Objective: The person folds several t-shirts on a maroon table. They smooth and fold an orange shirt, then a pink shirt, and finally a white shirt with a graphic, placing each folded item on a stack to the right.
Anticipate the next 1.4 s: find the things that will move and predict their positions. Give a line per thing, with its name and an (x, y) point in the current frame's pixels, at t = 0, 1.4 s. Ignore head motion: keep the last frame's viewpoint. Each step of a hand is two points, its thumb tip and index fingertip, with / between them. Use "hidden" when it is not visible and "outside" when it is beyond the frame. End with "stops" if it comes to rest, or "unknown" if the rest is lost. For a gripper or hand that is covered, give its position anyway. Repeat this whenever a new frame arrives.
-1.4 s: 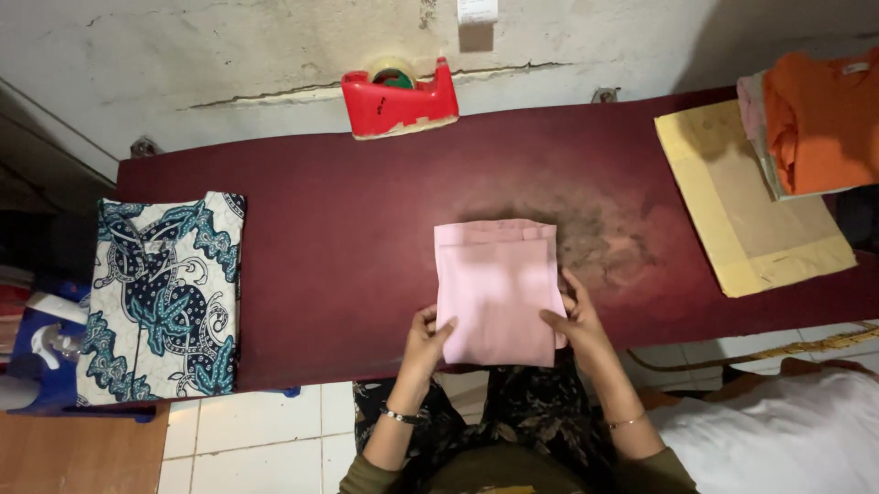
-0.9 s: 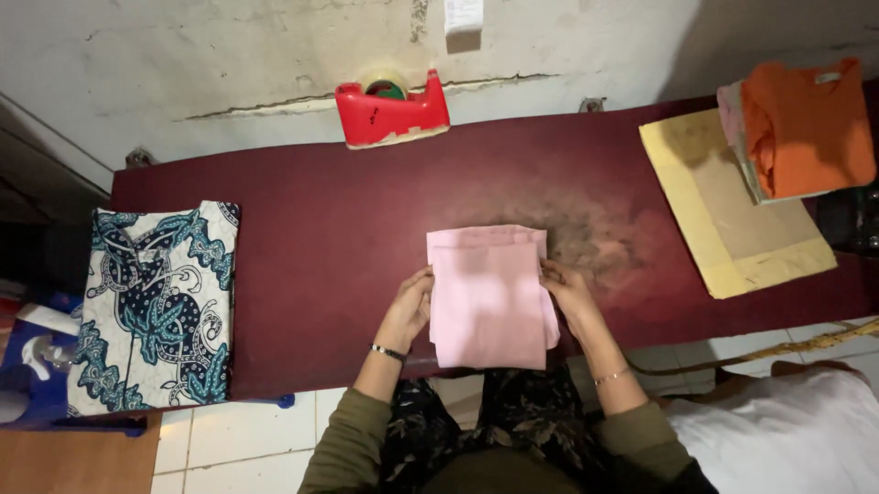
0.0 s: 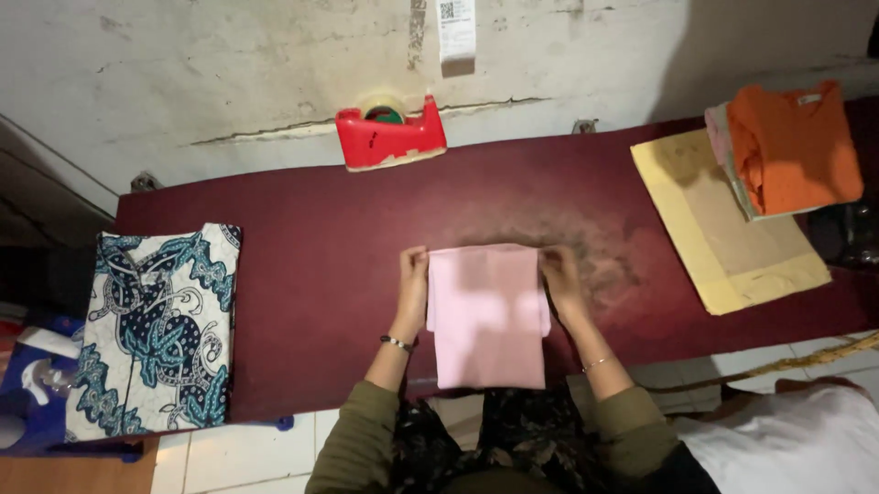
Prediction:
left hand: (426, 253)/(430, 249) (458, 288)/(439, 253)
right hand: (540, 257)/(540, 252) (521, 284)/(547, 240)

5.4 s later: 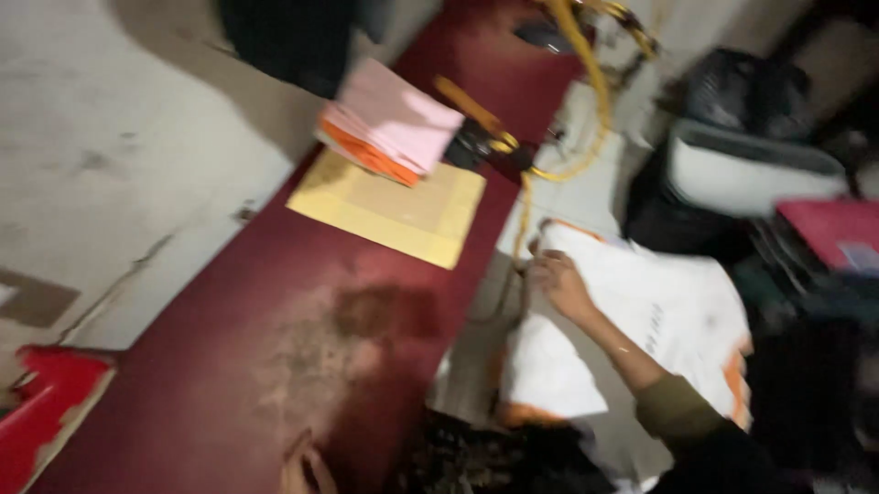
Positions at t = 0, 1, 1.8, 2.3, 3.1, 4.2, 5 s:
white graphic t-shirt: (632, 327) (614, 351) (557, 259) outside outside outside outside
left hand: (311, 442)/(307, 431) (305, 452)/(306, 439) outside outside outside outside outside
right hand: (540, 274)/(537, 262) (731, 404)/(726, 404) (512, 308)/(514, 273) outside (386, 400)/(386, 383) (319, 352)/(322, 349) (354, 410)/(346, 365)

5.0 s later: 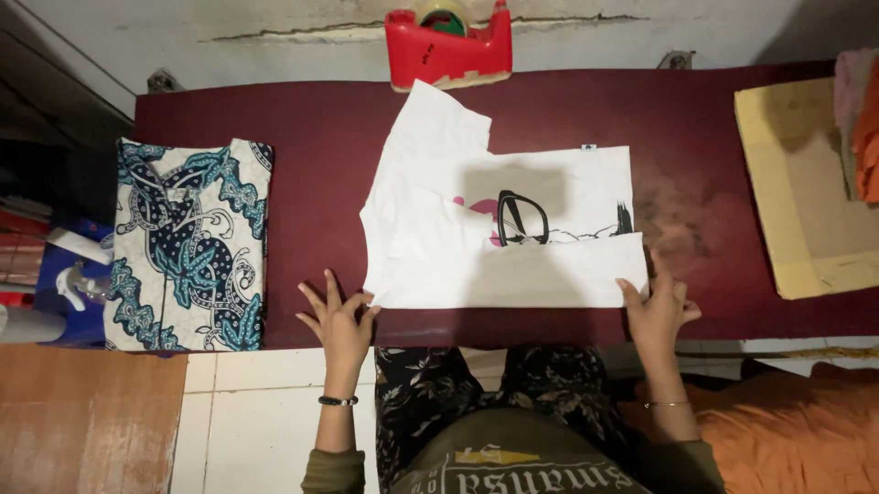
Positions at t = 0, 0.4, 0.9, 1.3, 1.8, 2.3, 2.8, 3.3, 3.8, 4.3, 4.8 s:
white graphic t-shirt: (497, 226) (500, 231) (503, 224) (499, 227) (503, 225) (519, 217) (507, 230) (507, 229) (505, 239) stops
left hand: (383, 307)/(371, 301) (391, 298)/(378, 289) (469, 269)/(443, 230) (413, 269)/(380, 240) (402, 257)/(379, 225) (428, 93)/(409, 86) (408, 206)/(421, 201) (414, 265)/(423, 254) (408, 263)/(416, 252) (411, 279)/(421, 245) (409, 272)/(416, 255)
right hand: (617, 284)/(655, 254) (617, 282)/(647, 248) (532, 270)/(549, 229) (592, 245)/(620, 228) (397, 222)/(389, 180) (400, 224)/(394, 186) (414, 225)/(410, 212) (422, 237)/(414, 213) (485, 242)/(477, 215) (628, 213)/(639, 198) (620, 226)/(616, 211)

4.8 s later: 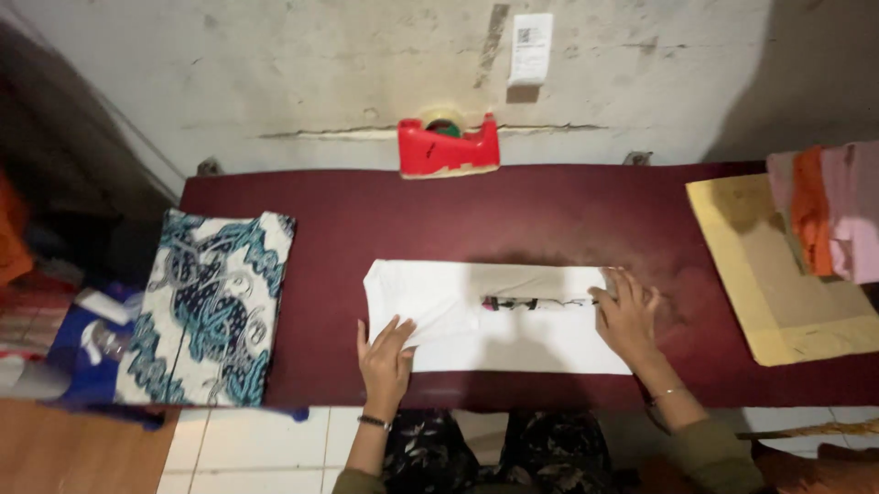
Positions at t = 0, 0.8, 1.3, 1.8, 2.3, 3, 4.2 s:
white graphic t-shirt: (494, 316) (492, 315) (489, 321) (480, 318) (442, 317) (433, 316) (457, 309)
left hand: (406, 341)/(413, 325) (423, 292)/(386, 263) (520, 330)/(492, 280) (561, 346)/(543, 301) (378, 296)/(431, 293) (396, 305)/(398, 289) (423, 296)/(454, 281)
right hand: (602, 303)/(596, 289) (576, 293)/(612, 272) (605, 313)/(628, 301) (593, 303)/(605, 303) (488, 291)/(496, 256) (443, 322)/(470, 281) (497, 361)/(469, 330)

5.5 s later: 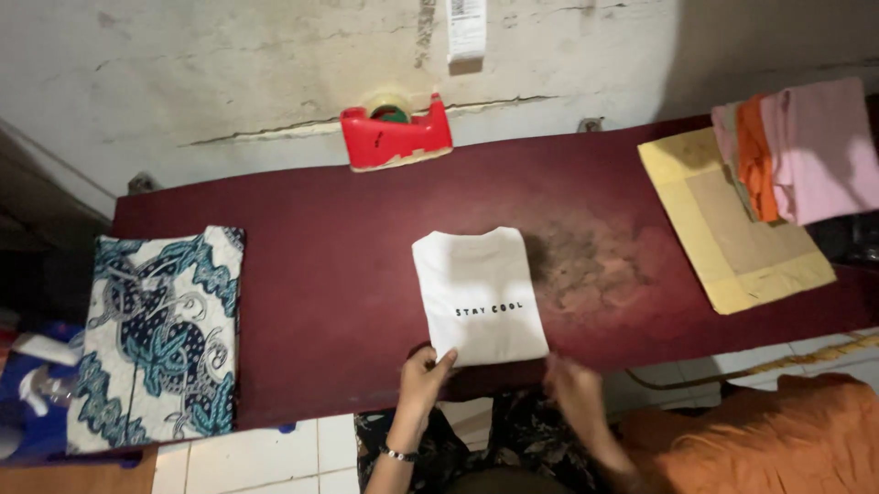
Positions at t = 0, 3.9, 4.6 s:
white graphic t-shirt: (479, 296) (846, 160) (846, 160)
orange dress with white-trimmed collar: (762, 439) (762, 439) outside
left hand: (454, 354)/(450, 362) (595, 352)/(609, 328) (667, 380)/(705, 341)
right hand: (549, 363)/(545, 376) (790, 327)/(836, 297) outside

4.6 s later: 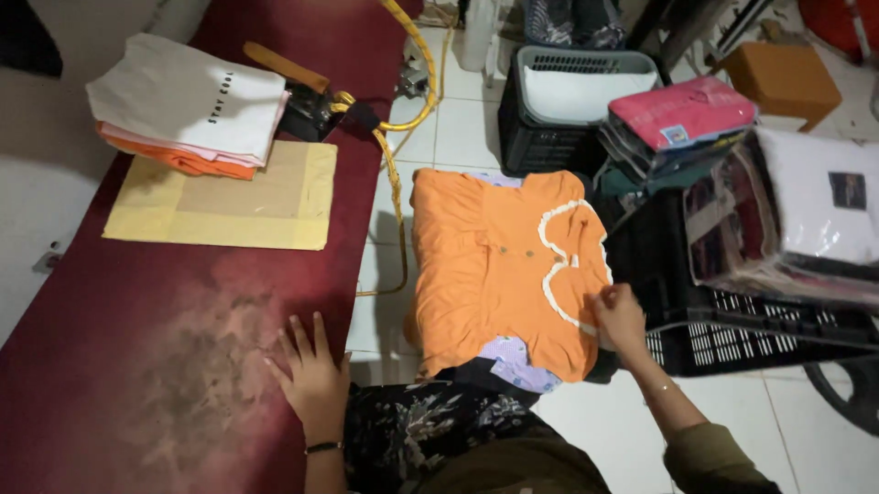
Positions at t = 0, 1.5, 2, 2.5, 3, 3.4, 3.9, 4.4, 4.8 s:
orange dress with white-trimmed collar: (505, 268) (329, 241) outside outside outside outside outside outside outside
left hand: (347, 353)/(315, 313) (234, 489)/(213, 464) outside outside outside outside outside outside outside
right hand: (592, 293)/(609, 290) (322, 229)/(320, 203) outside (127, 401)/(138, 366) outside outside outside outside outside

